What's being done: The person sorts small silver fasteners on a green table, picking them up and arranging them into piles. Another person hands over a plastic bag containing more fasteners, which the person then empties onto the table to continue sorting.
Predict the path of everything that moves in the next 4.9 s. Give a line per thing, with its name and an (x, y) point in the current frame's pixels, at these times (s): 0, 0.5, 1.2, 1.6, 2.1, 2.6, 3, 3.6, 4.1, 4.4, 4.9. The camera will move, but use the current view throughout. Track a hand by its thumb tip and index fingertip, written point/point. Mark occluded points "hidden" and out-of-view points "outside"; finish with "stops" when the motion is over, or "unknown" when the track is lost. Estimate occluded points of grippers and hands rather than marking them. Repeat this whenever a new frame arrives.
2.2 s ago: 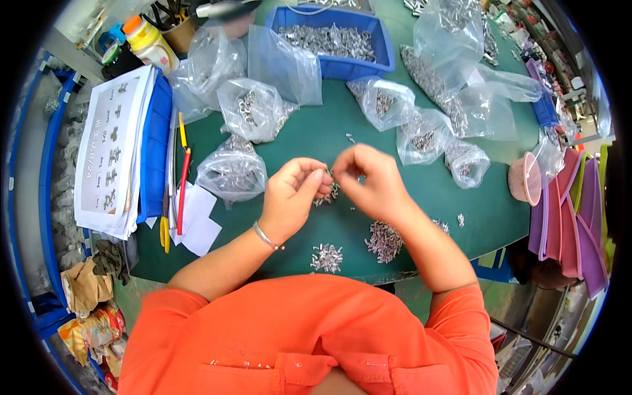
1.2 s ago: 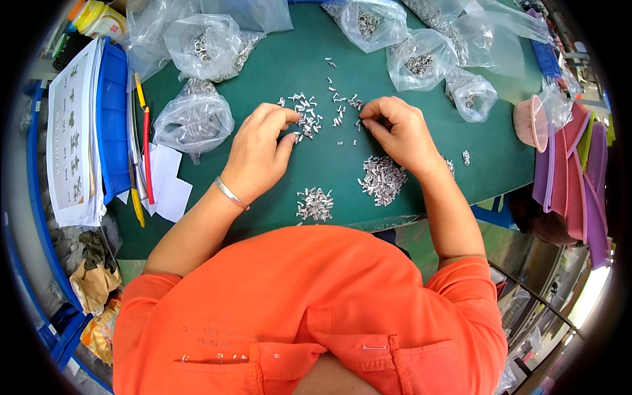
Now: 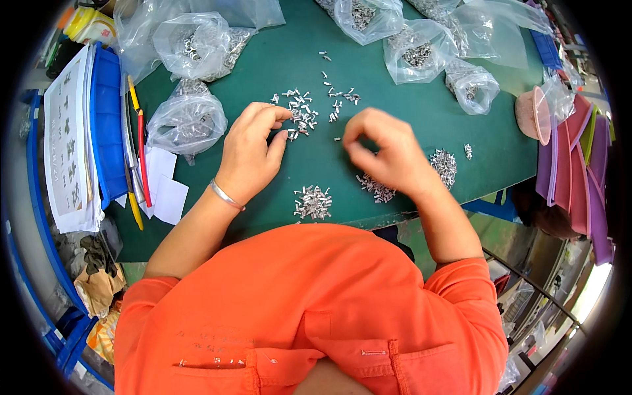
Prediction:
right hand: (352, 148)/(351, 142) (367, 118)/(356, 111) (365, 120)/(365, 116) (373, 125)/(372, 121) (364, 133)/(360, 133) (447, 144)/(450, 141) (456, 154)/(457, 149) (373, 124)/(372, 118) (362, 141)/(359, 136) (389, 105)/(383, 100) (356, 99)/(356, 95)

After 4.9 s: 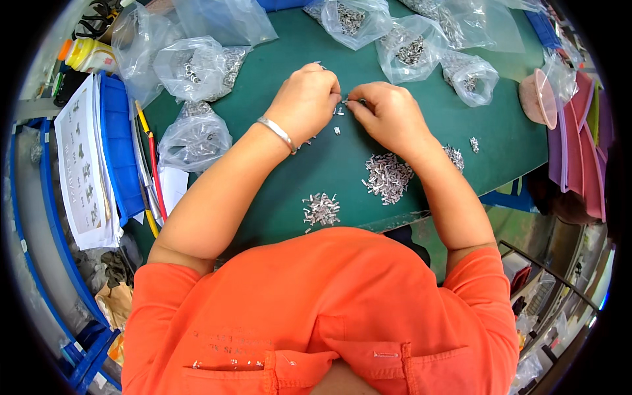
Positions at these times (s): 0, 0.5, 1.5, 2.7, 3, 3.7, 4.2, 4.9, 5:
left hand: (333, 96)/(330, 92) (330, 89)/(326, 89) (320, 97)/(318, 94) (290, 113)/(288, 110) (292, 126)/(291, 123) (296, 127)/(294, 123) (306, 124)/(301, 120) (343, 123)/(344, 116) (350, 129)/(346, 124)
right hand: (354, 104)/(355, 100) (371, 91)/(370, 94) (359, 108)/(355, 99) (323, 119)/(324, 118) (338, 108)/(331, 111) (313, 119)/(315, 116) (316, 115)/(320, 109) (324, 102)/(308, 100) (325, 102)/(309, 100)

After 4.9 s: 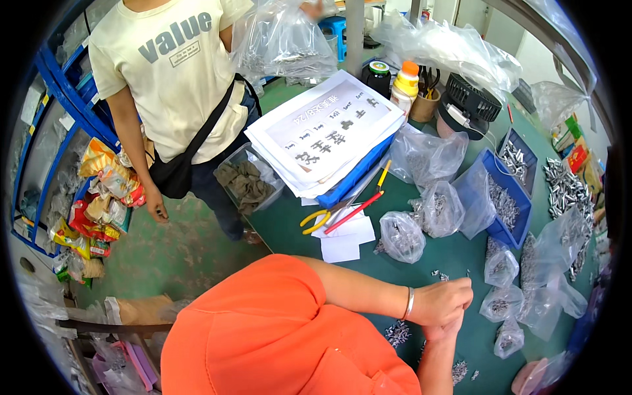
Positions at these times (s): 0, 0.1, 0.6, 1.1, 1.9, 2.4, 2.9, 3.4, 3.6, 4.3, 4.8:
clear plastic bag of silver ring fasteners: hidden hidden hidden hidden hidden (307, 44) (309, 44) (344, 57) (367, 93) (399, 139) (455, 177)
left hand: (457, 308)/(459, 305) (455, 313)/(456, 309) (452, 314)/(454, 311) (446, 312)/(452, 307) (392, 131)/(378, 119) (305, 70)/(309, 75) (326, 68)/(322, 66) (360, 88)/(353, 84) (382, 123)/(377, 118) (385, 159)/(385, 160) (412, 190)/(428, 188)
right hand: (452, 289)/(448, 281) (451, 290)/(449, 281) (447, 293)/(449, 288) (445, 294)/(448, 293) (459, 288)/(453, 283) (457, 287)/(449, 286) (454, 289)/(447, 287) (453, 291)/(446, 289) (451, 290)/(443, 289) (454, 289)/(446, 288) (481, 236)/(476, 226)

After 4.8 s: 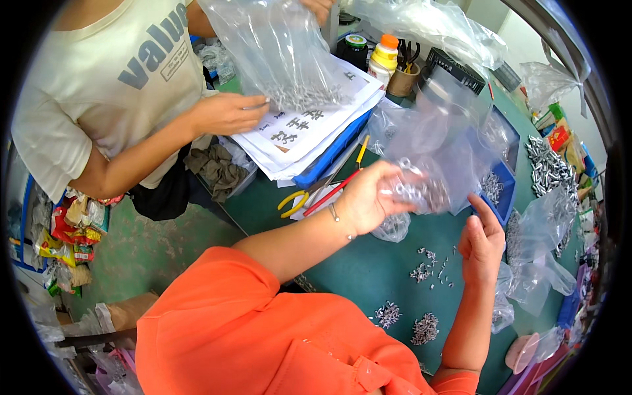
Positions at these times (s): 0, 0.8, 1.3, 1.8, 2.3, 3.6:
clear plastic bag of silver ring fasteners: (439, 153) (440, 202) (440, 205) (447, 205) (446, 202) (435, 252)
left hand: (394, 168)/(410, 165) (420, 238)/(431, 191) (418, 243)/(433, 194) (417, 243)/(431, 191) (403, 178)/(432, 188) (417, 244)/(432, 233)
right hand: (468, 214)/(462, 204) (502, 195)/(507, 185) (509, 204)/(506, 210) (524, 222)/(516, 227) (525, 213)/(517, 217) (438, 238)/(431, 247)

